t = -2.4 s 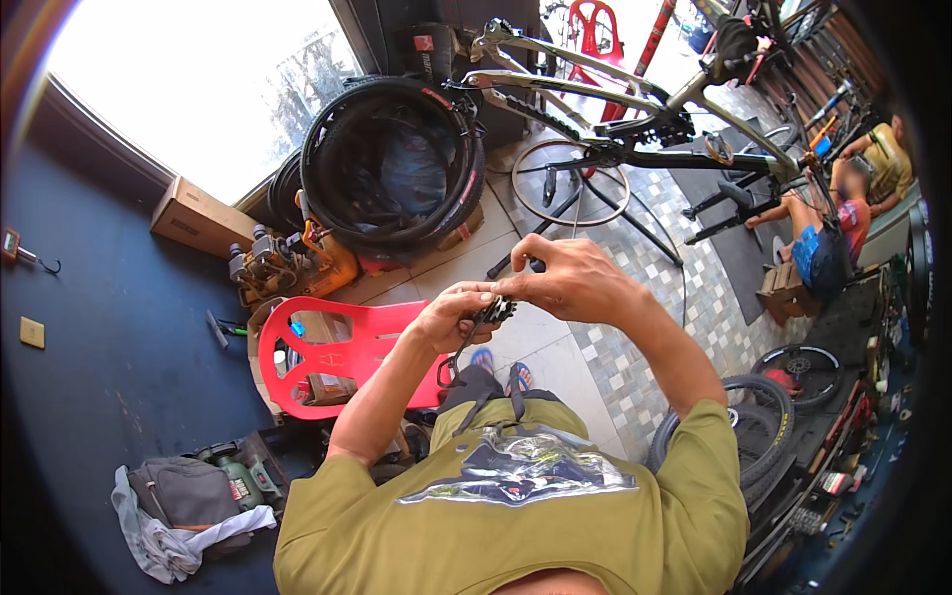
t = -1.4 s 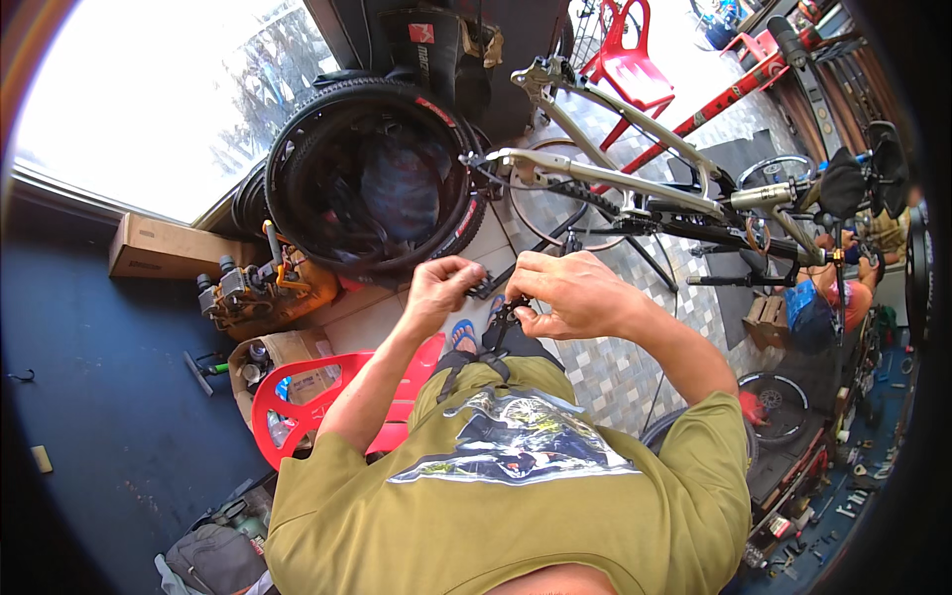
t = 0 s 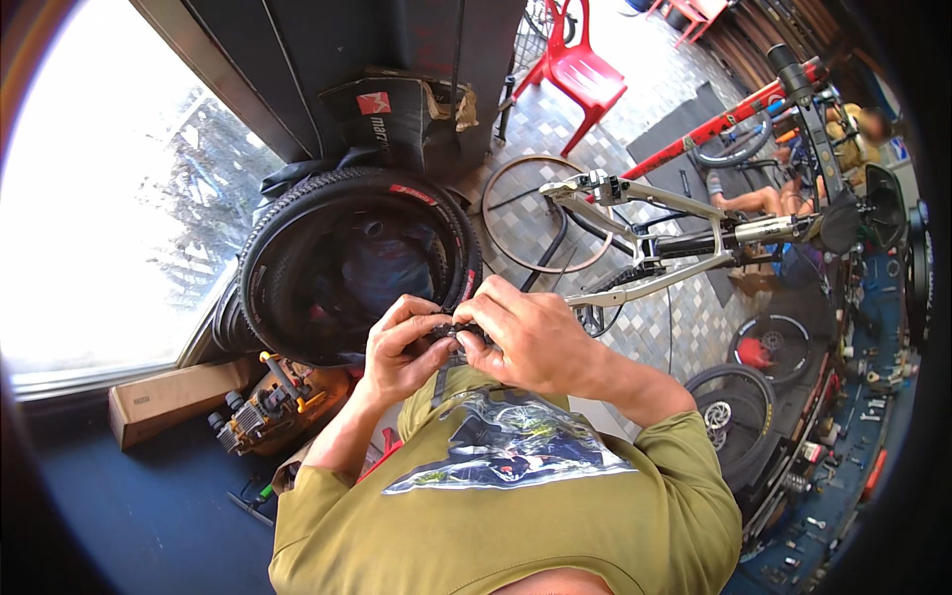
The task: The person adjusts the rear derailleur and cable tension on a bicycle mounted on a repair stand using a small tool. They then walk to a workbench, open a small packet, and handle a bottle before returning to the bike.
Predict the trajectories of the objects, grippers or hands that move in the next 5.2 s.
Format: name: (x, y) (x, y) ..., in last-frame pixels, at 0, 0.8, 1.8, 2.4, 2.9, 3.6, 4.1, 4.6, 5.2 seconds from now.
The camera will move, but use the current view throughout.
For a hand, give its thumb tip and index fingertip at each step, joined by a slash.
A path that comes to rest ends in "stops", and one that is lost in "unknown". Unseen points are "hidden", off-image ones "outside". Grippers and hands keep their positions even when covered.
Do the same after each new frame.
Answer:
blue T-handle hex key: hidden (480, 199) (502, 194) (502, 206) (506, 222) (507, 226) stops
small black toothed pulley wheel: (452, 327) (508, 281) (505, 291) stops
left hand: (456, 345)/(453, 318) (506, 294)/(515, 279) (502, 309)/(512, 294) stops
right hand: (469, 339)/(468, 317) (496, 211)/(453, 184) (500, 198)/(492, 179) (499, 213)/(493, 192) (498, 222)/(494, 208) (496, 224)/(493, 211) (497, 226)/(483, 213) (491, 225)/(493, 216) (501, 225)/(500, 215)

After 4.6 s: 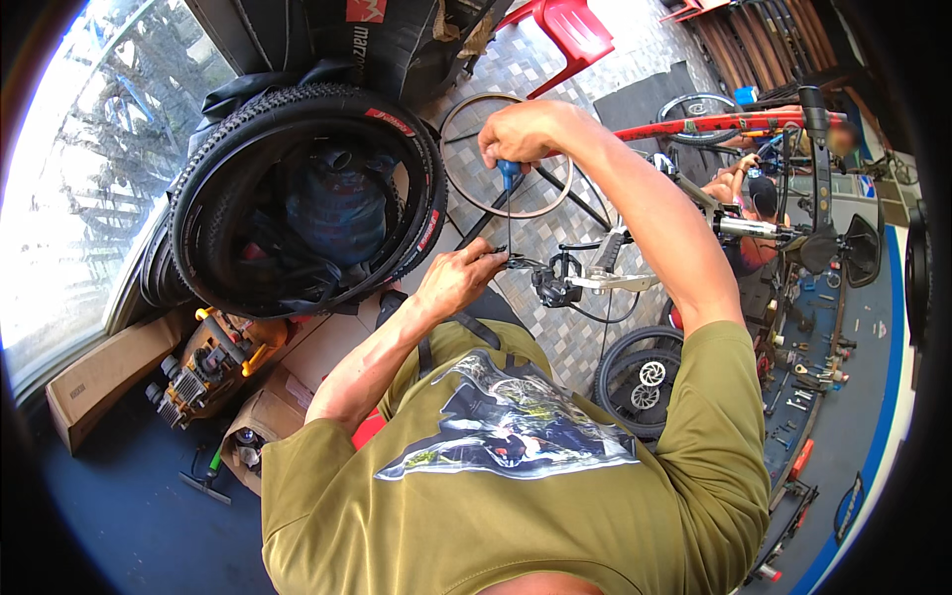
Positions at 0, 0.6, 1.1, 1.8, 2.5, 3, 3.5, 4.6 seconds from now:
blue T-handle hex key: (509, 178) (509, 179) (508, 178) (510, 177) (511, 177) (513, 177) (518, 195) (472, 111)
small black toothed pulley wheel: (498, 253) (499, 252) (498, 251) (498, 250) (498, 252) (497, 252) (465, 239) (443, 309)
left hand: (496, 273)/(505, 257) (491, 272)/(504, 257) (495, 272)/(503, 257) (490, 271)/(503, 256) (493, 272)/(504, 256) (498, 272)/(503, 255) (459, 232)/(467, 225) (432, 306)/(437, 294)
right hand: (495, 171)/(494, 160) (511, 175)/(504, 161) (514, 182)/(504, 168) (522, 181)/(507, 163) (520, 172)/(497, 161) (529, 187)/(504, 167) (515, 168)/(506, 145) (484, 132)/(481, 106)

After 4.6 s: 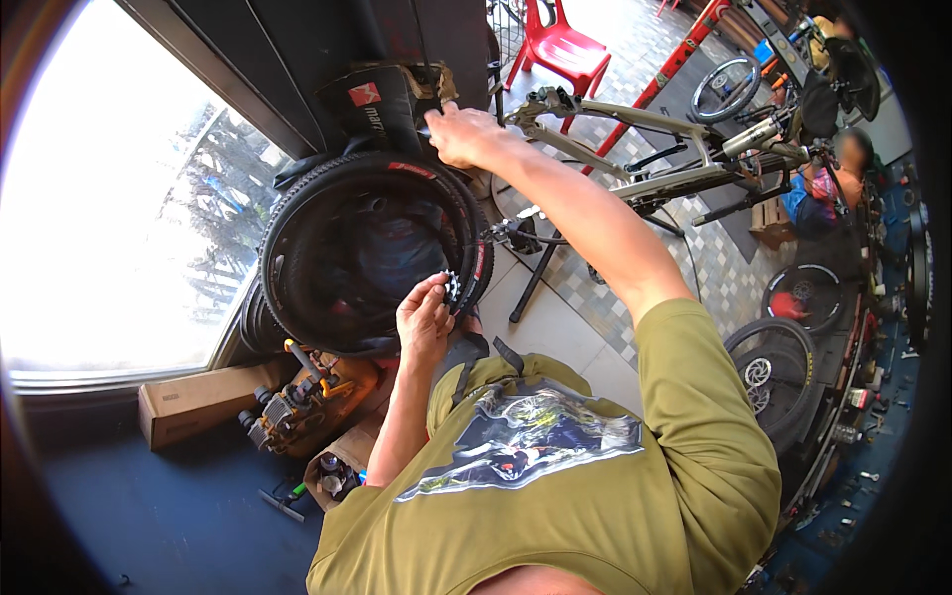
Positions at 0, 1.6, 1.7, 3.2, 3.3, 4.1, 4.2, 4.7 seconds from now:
blue T-handle hex key: (427, 134) (516, 346) (517, 343) (519, 350) (519, 350) (530, 355) (530, 357) hidden
small black toothed pulley wheel: (449, 289) (467, 277) (466, 275) (472, 253) (472, 254) (509, 307) (512, 305) (518, 307)
left hand: (438, 286)/(442, 277) (466, 284)/(464, 260) (468, 281)/(466, 258) (473, 257)/(472, 248) (474, 258)/(473, 248) (502, 309)/(506, 292) (503, 303)/(505, 288) (516, 303)/(519, 302)
right hand: (438, 144)/(436, 129) (488, 340)/(505, 339) (491, 336)/(507, 337) (504, 337)/(508, 328) (505, 337)/(509, 327) (514, 339)/(518, 333) (512, 340)/(517, 335) (491, 348)/(494, 336)

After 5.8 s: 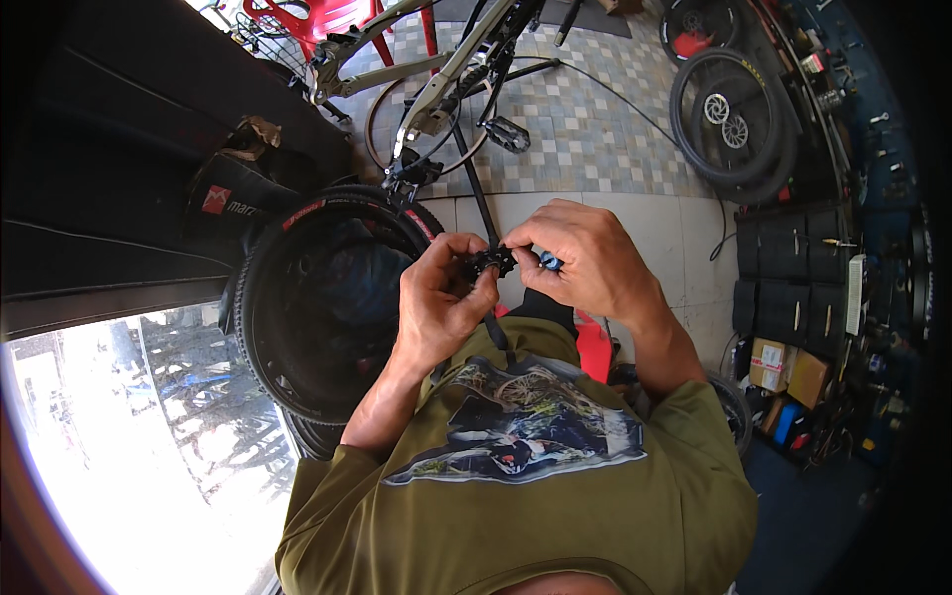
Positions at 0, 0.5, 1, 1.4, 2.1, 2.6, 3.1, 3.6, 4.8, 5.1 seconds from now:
blue T-handle hex key: (549, 263) (573, 233) (568, 247) (549, 248) (564, 282) (550, 297) (546, 293) (557, 334) (557, 266) (557, 272)
small black toothed pulley wheel: (492, 263) (495, 272) (490, 260) (480, 265) (473, 259) (469, 259) (475, 262) (457, 248) (397, 218) (393, 210)
left hand: (489, 274)/(479, 251) (491, 278)/(484, 252) (486, 272)/(476, 249) (483, 276)/(479, 252) (469, 265)/(460, 243) (474, 267)/(460, 246) (473, 263)/(467, 247) (457, 250)/(448, 231) (401, 221)/(394, 215) (402, 211)/(392, 204)
right hand: (527, 255)/(516, 240) (549, 208)/(555, 206) (520, 255)/(512, 246) (516, 258)/(509, 247) (513, 244)/(497, 236) (499, 248)/(484, 245) (500, 243)/(485, 240) (535, 309)/(538, 314) (551, 267)/(538, 256) (548, 272)/(536, 263)

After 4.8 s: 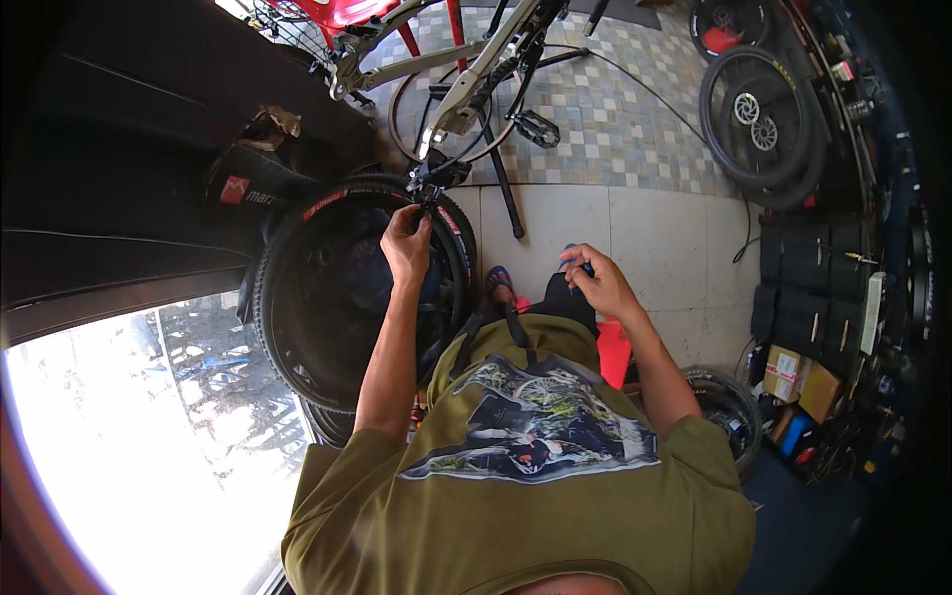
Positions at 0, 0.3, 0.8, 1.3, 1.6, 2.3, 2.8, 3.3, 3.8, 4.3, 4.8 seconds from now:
blue T-handle hex key: (583, 269) (583, 275) (572, 264) (559, 267) (552, 268) (533, 272) (531, 263) (522, 220) (488, 193) (454, 229) (464, 223)
small black toothed pulley wheel: (421, 213) (417, 204) (421, 207) (456, 223) (470, 232) (414, 202) (417, 191) (418, 192) (404, 198) (397, 198) (396, 197)
left hand: (426, 216)/(418, 209) (427, 206)/(416, 197) (422, 211)/(419, 215) (444, 227)/(459, 225) (463, 231)/(466, 232) (425, 200)/(412, 193) (431, 186)/(420, 185) (439, 186)/(430, 182) (427, 190)/(422, 187) (420, 193)/(415, 189) (418, 190)/(414, 186)
right hand: (576, 270)/(564, 258) (574, 275)/(562, 264) (554, 260)/(547, 253) (473, 274)/(473, 266) (477, 282)/(477, 271) (521, 271)/(528, 260) (517, 263)/(524, 254) (499, 217)/(507, 216) (465, 186)/(463, 181) (435, 186)/(436, 183) (432, 182)/(441, 176)

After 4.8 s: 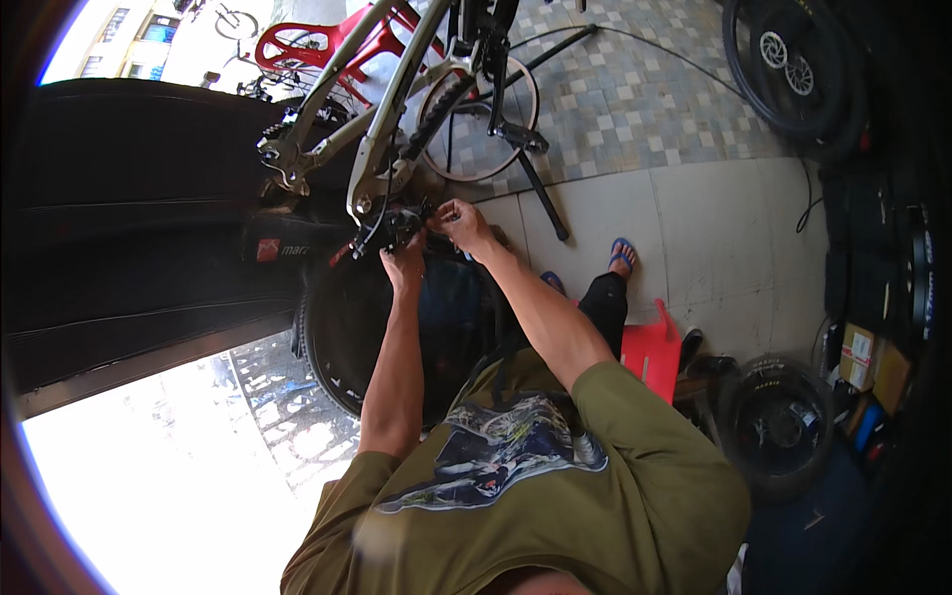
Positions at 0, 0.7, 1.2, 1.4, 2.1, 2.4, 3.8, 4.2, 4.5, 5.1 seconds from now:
blue T-handle hex key: (466, 254) hidden hidden hidden (498, 228) (499, 230) (487, 228) (488, 233) hidden hidden
small black toothed pulley wheel: (399, 241) hidden hidden hidden (434, 231) (439, 228) (445, 222) stops
left hand: (418, 230)/(414, 227) (430, 231)/(419, 222) (436, 229)/(430, 224) (440, 230)/(433, 224) (438, 234)/(436, 222) (440, 228)/(438, 221) (443, 234)/(437, 212) (445, 230)/(444, 217) (446, 235)/(443, 223) (451, 240)/(437, 220)
right hand: (424, 222)/(436, 213) (439, 221)/(427, 211) (445, 214)/(429, 212) (446, 213)/(431, 210) (459, 213)/(448, 209) (456, 218)/(445, 207) (451, 208)/(440, 200) (468, 207)/(448, 204) (470, 216)/(444, 206) (470, 209)/(450, 198)

